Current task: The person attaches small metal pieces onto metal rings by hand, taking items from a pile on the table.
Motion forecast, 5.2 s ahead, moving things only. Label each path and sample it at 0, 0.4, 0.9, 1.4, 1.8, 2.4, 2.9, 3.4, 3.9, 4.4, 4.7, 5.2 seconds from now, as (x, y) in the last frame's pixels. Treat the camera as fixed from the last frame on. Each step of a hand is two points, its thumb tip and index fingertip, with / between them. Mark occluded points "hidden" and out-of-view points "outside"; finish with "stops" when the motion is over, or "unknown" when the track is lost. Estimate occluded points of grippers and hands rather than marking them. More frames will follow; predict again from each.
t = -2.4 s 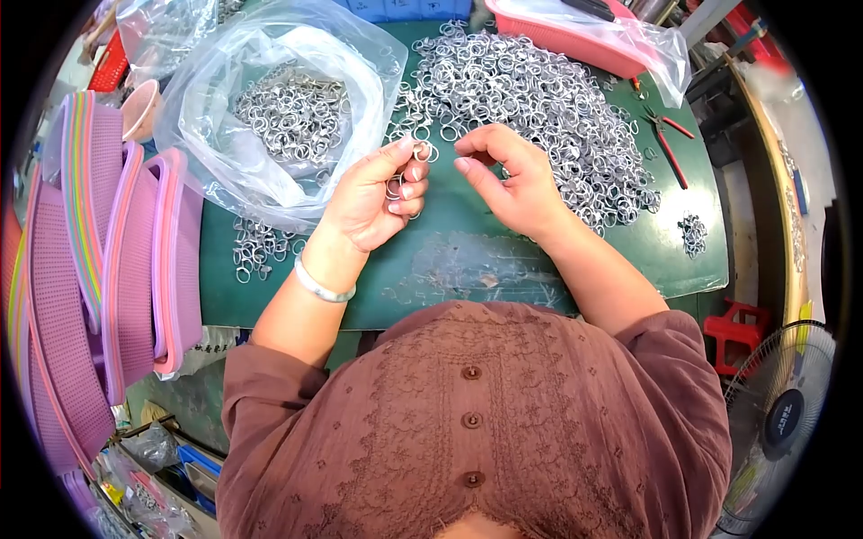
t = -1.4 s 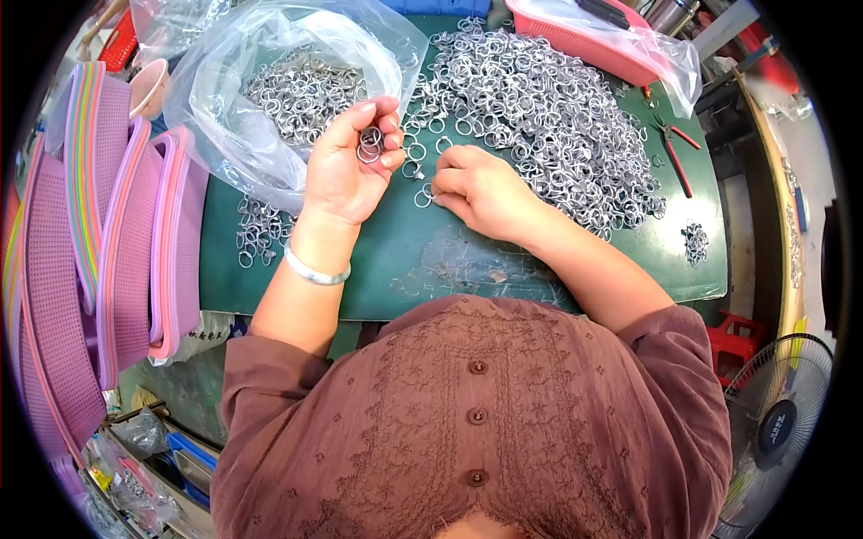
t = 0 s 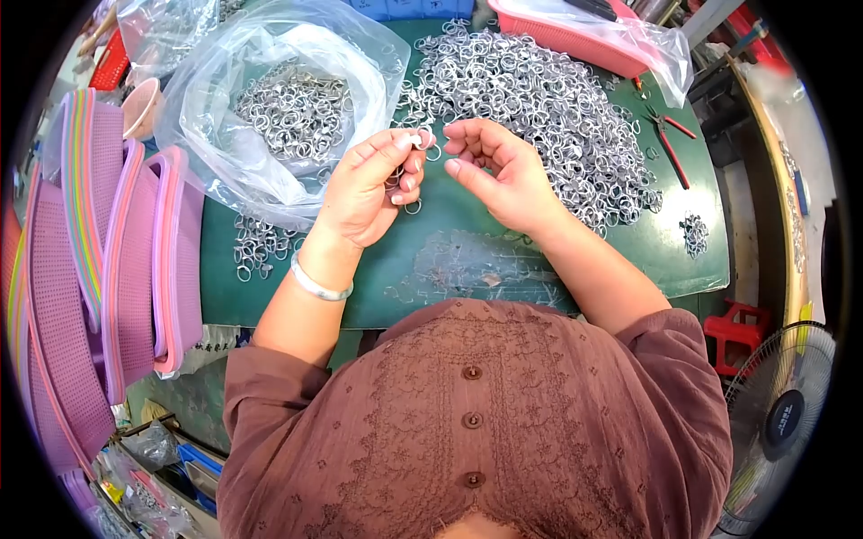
bunch of silver rings: (395, 178) (394, 177) (384, 164) (368, 163) (377, 169) (387, 169) (396, 169) (406, 169) (399, 164) (411, 178) (399, 167) (373, 161)
silver ring: (418, 139) (416, 140) (392, 132) hidden hidden hidden hidden hidden hidden hidden hidden hidden
silver ring: (413, 206) (413, 206) (413, 206) (413, 208) (426, 197) (439, 164) (439, 158) (440, 151) (437, 145) (432, 142) (410, 134) hidden
left hand: (405, 138)/(427, 140) (404, 138)/(428, 137) (378, 126)/(411, 122) (363, 122)/(391, 125) (387, 132)/(406, 139) (419, 148)/(425, 160) (432, 158)/(435, 161) (443, 161)/(442, 160) (433, 154)/(437, 149) (421, 145)/(441, 137) (400, 137)/(424, 126) (366, 127)/(393, 127)
right hand: (450, 167)/(449, 136) (449, 172)/(445, 147) (442, 189)/(431, 168) (429, 207)/(422, 200) (438, 194)/(437, 187) (449, 157)/(445, 163) (454, 164)/(447, 160) (459, 169)/(455, 158) (466, 165)/(447, 155) (484, 146)/(468, 134) (479, 148)/(464, 136) (439, 152)/(438, 142)

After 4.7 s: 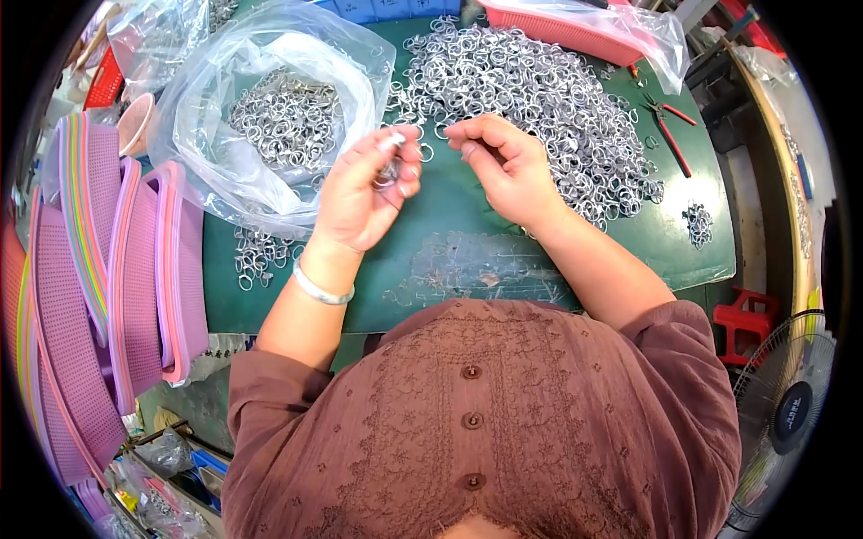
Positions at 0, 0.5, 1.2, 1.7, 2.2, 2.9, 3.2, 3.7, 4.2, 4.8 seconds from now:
bunch of silver rings: (387, 172) (361, 167) (391, 179) (390, 180) (396, 194) (392, 195) (393, 197) (350, 165) (339, 157) (386, 172)
silver ring: (425, 152) (425, 158) (445, 157) (437, 159) (419, 147) (413, 147) (418, 149) (346, 139) hidden hidden
silver ring: hidden (396, 183) (396, 183) (396, 183) (396, 183) (396, 183) (396, 183) (396, 183) (391, 183) (436, 150)
left hand: (386, 141)/(410, 128) (352, 134)/(380, 132) (431, 170)/(432, 170) (430, 168)/(432, 169) (409, 150)/(430, 149) (403, 149)/(433, 145) (406, 150)/(432, 153) (339, 142)/(364, 118) (325, 134)/(345, 111) (423, 166)/(429, 155)
right hand: (468, 147)/(452, 137) (430, 153)/(430, 143) (457, 164)/(456, 119) (454, 169)/(448, 127) (476, 152)/(465, 117) (470, 154)/(458, 129) (464, 164)/(437, 142) (453, 161)/(439, 147) (413, 177)/(408, 175) (451, 141)/(450, 148)

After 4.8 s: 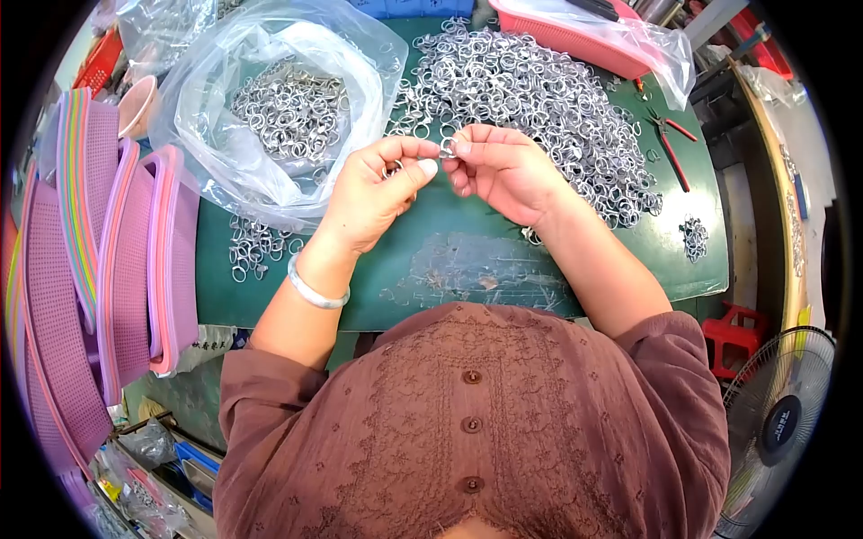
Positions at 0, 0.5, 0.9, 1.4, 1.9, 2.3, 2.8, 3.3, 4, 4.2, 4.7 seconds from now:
bunch of silver rings: (392, 168) (402, 172) (387, 169) (369, 165) (350, 157) (371, 149) (401, 186) (388, 188) (339, 145) (340, 152) (362, 152)
silver ring: (446, 150) (445, 160) (439, 146) (374, 130) hidden hidden hidden hidden hidden hidden hidden
silver ring: (401, 159) (401, 159) (401, 159) (401, 159) (395, 175) (425, 153) (444, 169) (410, 143) hidden hidden hidden
silver ring: hidden hidden hidden hidden hidden (401, 160) (401, 160) (401, 160) (401, 160) (400, 159) (417, 143)
left hand: (431, 165)/(437, 154) (440, 171)/(442, 164) (428, 153)/(435, 149) (367, 129)/(394, 117) (337, 115)/(364, 113) (393, 140)/(404, 128) (447, 183)/(435, 160) (407, 139)/(417, 152) (318, 115)/(344, 96) (320, 113)/(346, 102) (400, 146)/(404, 135)
right hand: (460, 141)/(459, 149) (456, 156)/(455, 161) (457, 146)/(451, 150) (448, 151)/(440, 148) (404, 169)/(405, 165) (432, 161)/(430, 142) (458, 174)/(446, 127) (462, 171)/(456, 120) (438, 169)/(431, 151) (411, 157)/(409, 151) (433, 148)/(425, 126)

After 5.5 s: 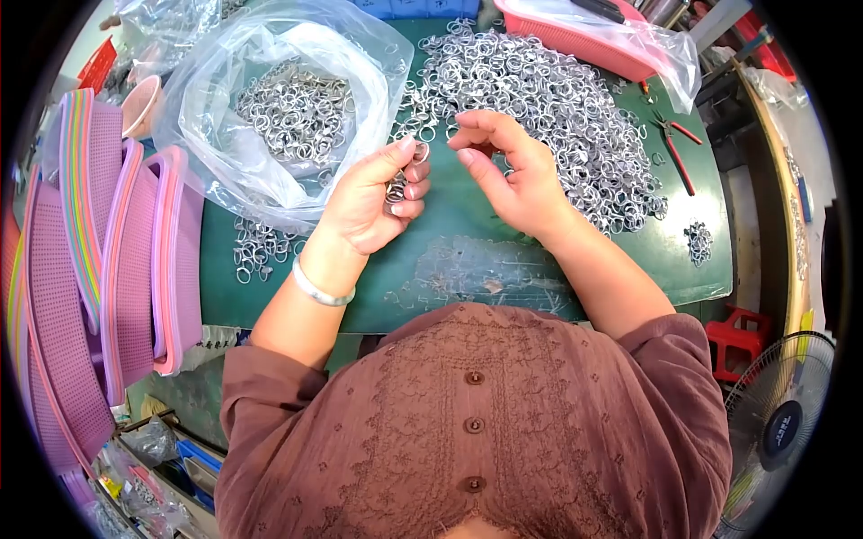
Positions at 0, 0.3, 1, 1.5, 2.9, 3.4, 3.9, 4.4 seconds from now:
bunch of silver rings: (396, 187) (394, 187) (354, 167) (336, 154) (383, 165) (370, 176) (296, 142) hidden
silver ring: (419, 151) (414, 148) (354, 131) hidden hidden hidden hidden hidden
silver ring: hidden hidden hidden hidden (430, 155) (395, 131) (291, 103) hidden
left hand: (405, 137)/(420, 155) (402, 136)/(416, 154) (340, 120)/(358, 125) (315, 112)/(334, 108) (424, 156)/(420, 155) (378, 132)/(394, 136) (287, 109)/(292, 108) (311, 110)/(305, 92)
right hand: (465, 155)/(464, 121) (463, 157)/(459, 129) (455, 161)/(447, 139) (403, 151)/(401, 144) (454, 165)/(447, 119) (456, 163)/(448, 127) (439, 168)/(431, 150) (405, 161)/(403, 154)

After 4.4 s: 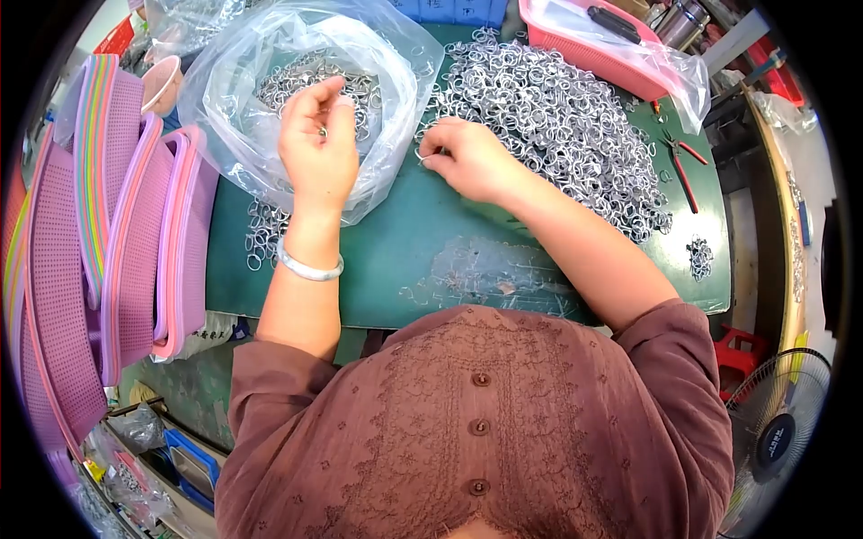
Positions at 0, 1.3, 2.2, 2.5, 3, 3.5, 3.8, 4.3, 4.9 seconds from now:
silver ring: (423, 154) (461, 146) hidden hidden hidden hidden hidden hidden hidden
silver ring: hidden hidden hidden (473, 155) (484, 173) (456, 149) (454, 147) hidden hidden
small bunch of silver rings: hidden hidden hidden (418, 158) hidden hidden hidden (442, 168) hidden
left hand: (345, 100)/(340, 82) (450, 145)/(473, 149) (422, 135)/(435, 130) (457, 162)/(455, 140) (478, 187)/(479, 164) (439, 142)/(456, 150) (439, 141)/(456, 150) (431, 144)/(456, 141) (464, 164)/(468, 163)
right hand: (429, 160)/(428, 153) (503, 153)/(496, 136) (458, 130)/(460, 126) (482, 161)/(482, 133) (494, 179)/(496, 123) (503, 167)/(510, 119) (508, 162)/(508, 127) (504, 163)/(491, 146) (501, 146)/(492, 135)

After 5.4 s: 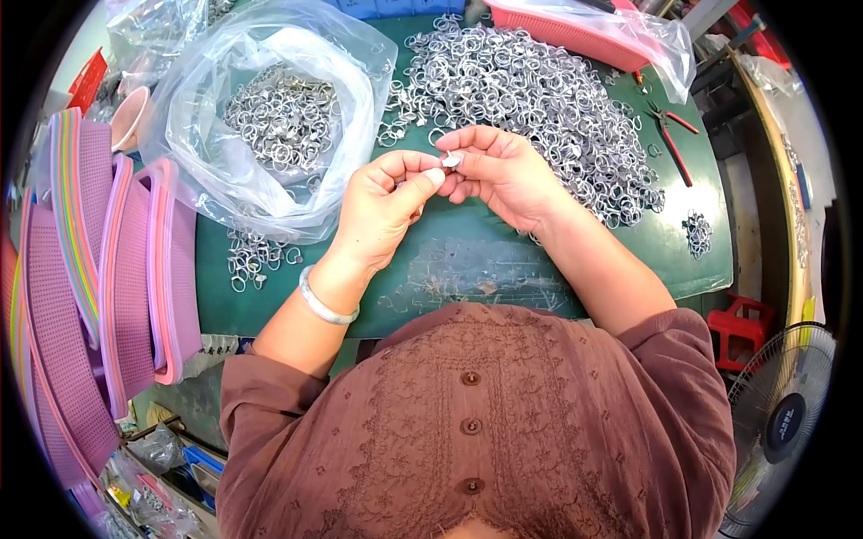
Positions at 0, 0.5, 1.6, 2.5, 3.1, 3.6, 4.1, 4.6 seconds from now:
silver ring: (452, 160) (442, 163) (436, 176) (436, 174) (415, 160) (407, 158) hidden hidden
silver ring: (436, 136) (436, 136) (436, 136) (436, 136) (436, 136) (439, 141) (439, 169) (424, 163)
left hand: (438, 173)/(442, 167) (432, 166)/(438, 168) (425, 168)/(432, 173) (433, 181)/(435, 164) (399, 148)/(415, 161) (393, 148)/(412, 160) (444, 188)/(437, 160) (408, 154)/(418, 161)
right hand: (456, 154)/(443, 147) (451, 162)/(438, 153) (446, 184)/(441, 173) (447, 186)/(449, 179) (451, 144)/(444, 139) (445, 139)/(447, 132) (454, 173)/(440, 128) (467, 166)/(467, 125)

